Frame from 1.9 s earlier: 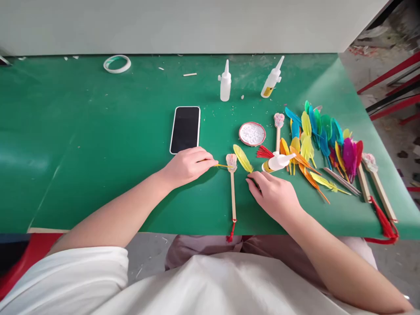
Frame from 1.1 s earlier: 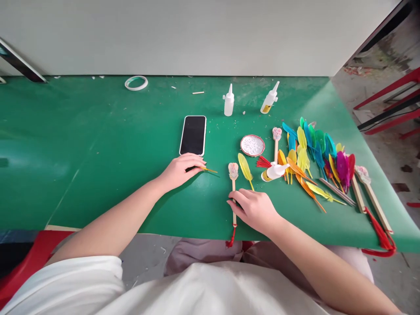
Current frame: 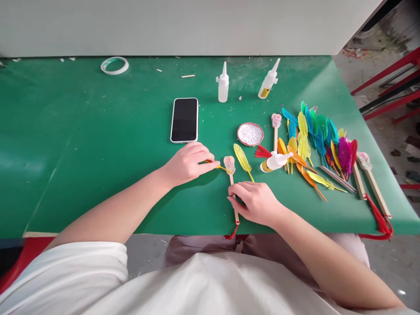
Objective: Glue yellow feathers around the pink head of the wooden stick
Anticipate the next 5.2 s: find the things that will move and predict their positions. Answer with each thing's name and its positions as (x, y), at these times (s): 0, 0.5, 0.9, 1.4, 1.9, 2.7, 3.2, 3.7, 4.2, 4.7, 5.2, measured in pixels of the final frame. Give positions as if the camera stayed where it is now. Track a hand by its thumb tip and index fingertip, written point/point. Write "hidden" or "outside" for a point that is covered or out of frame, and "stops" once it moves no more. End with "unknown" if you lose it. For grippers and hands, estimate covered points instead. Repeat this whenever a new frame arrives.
left hand: (213, 166)/(217, 165) (215, 167)/(216, 167) (214, 166)/(218, 166) (215, 165)/(219, 165) (215, 165)/(224, 162) (215, 165)/(222, 164) (211, 160)/(223, 154) (211, 162)/(217, 166) (220, 165)/(223, 160) (221, 163)/(219, 164) (221, 165)/(219, 162)
right hand: (233, 197)/(232, 196) (233, 197)/(232, 197) (231, 197)/(230, 195) (234, 185)/(230, 172) stops

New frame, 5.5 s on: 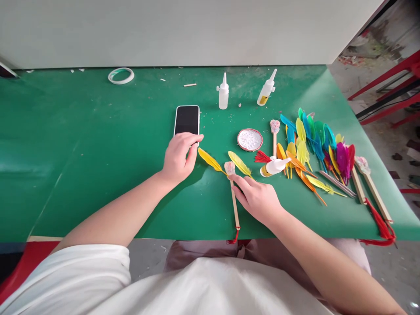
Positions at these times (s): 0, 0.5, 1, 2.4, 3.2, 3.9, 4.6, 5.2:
left hand: (198, 148)/(206, 139) (213, 161)/(216, 156) (214, 171)/(220, 167) (219, 179)/(229, 176) (220, 180)/(232, 175) (220, 180)/(232, 175) (220, 181)/(232, 175) (218, 172)/(231, 166)
right hand: (235, 186)/(231, 176) (236, 188)/(231, 178) (236, 187)/(230, 178) (241, 186)/(232, 177) (239, 182)/(235, 177) (245, 185)/(233, 175) (243, 184)/(233, 176) (243, 182)/(236, 173)

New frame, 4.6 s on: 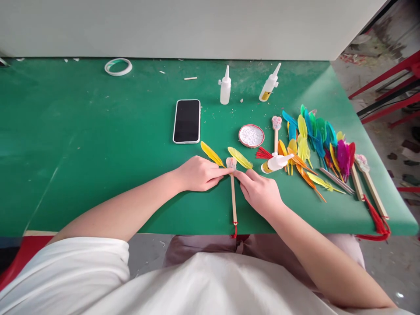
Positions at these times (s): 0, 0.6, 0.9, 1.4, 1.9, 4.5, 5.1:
pale yellow feather: (241, 159) (241, 159) (241, 159) (241, 159) (241, 159) (241, 159) (266, 167)
white glue bottle with yellow label: (276, 163) (276, 163) (276, 163) (276, 163) (276, 163) (276, 163) (321, 145)
left hand: (221, 177)/(233, 171) (218, 167)/(232, 162) (221, 165)/(228, 161) (220, 165)/(226, 164) (222, 165)/(225, 165) (227, 167)/(238, 164) (264, 164)/(261, 164)
right hand: (244, 180)/(234, 172) (244, 178)/(236, 170) (236, 181)/(234, 169) (235, 182)/(233, 175) (235, 182)/(232, 175) (343, 216)/(337, 198) (299, 152)/(296, 141)

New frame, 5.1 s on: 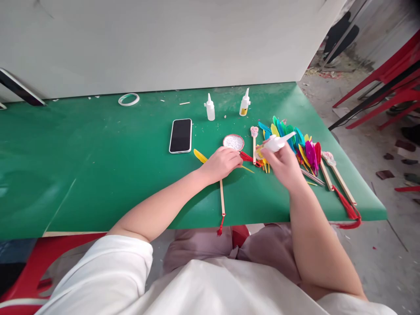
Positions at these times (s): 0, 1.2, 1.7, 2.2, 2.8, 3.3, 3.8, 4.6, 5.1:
white glue bottle with yellow label: (276, 144) (277, 158) (277, 161) (277, 162) (276, 160) (270, 163) (267, 165) (276, 160) (275, 160)
left hand: (240, 164)/(239, 164) (232, 165)/(238, 163) (233, 166)/(239, 164) (233, 166)/(238, 164) (232, 166)/(239, 164) (233, 167)/(240, 164) (233, 167)/(241, 165) (238, 173)/(245, 172) (237, 173)/(244, 172)
right hand: (262, 150)/(262, 143) (293, 138)/(272, 150) (304, 137)/(265, 157) (298, 152)/(270, 161) (254, 174)/(269, 160) (248, 170)/(266, 160) (247, 169)/(259, 162) (296, 135)/(277, 152) (297, 137)/(275, 153)

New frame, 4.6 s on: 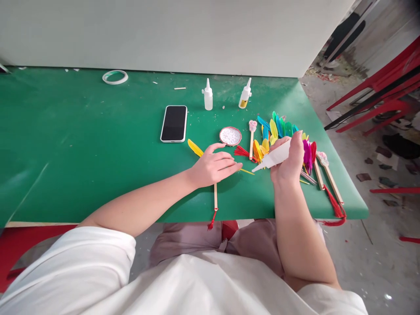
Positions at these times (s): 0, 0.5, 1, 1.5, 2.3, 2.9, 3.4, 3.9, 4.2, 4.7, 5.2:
white glue bottle with yellow label: (275, 157) (273, 156) (272, 156) (271, 156) (270, 148) (266, 151) (271, 151) (269, 152) stops
right hand: (299, 132)/(276, 149) (299, 134)/(273, 149) (297, 137)/(267, 146) (294, 130)/(272, 149) (276, 138)/(272, 133) (280, 132)/(257, 137) (265, 138)/(261, 144) (276, 133)/(266, 147) (274, 133)/(265, 147) (272, 133)/(263, 148) (271, 134)/(263, 148)

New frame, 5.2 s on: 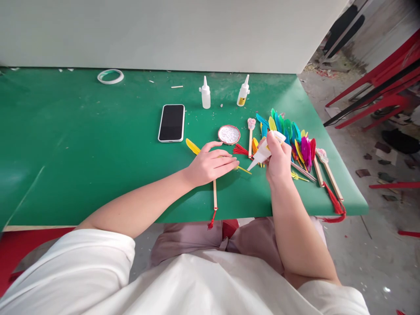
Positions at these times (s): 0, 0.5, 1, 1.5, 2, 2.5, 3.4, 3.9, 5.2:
right hand: (270, 131)/(262, 146) (269, 132)/(262, 147) (269, 131)/(262, 147) (269, 131)/(262, 146) (271, 131)/(264, 146) (274, 130)/(268, 145) (266, 137)/(261, 150) (265, 140)/(261, 151) (268, 135)/(261, 147)

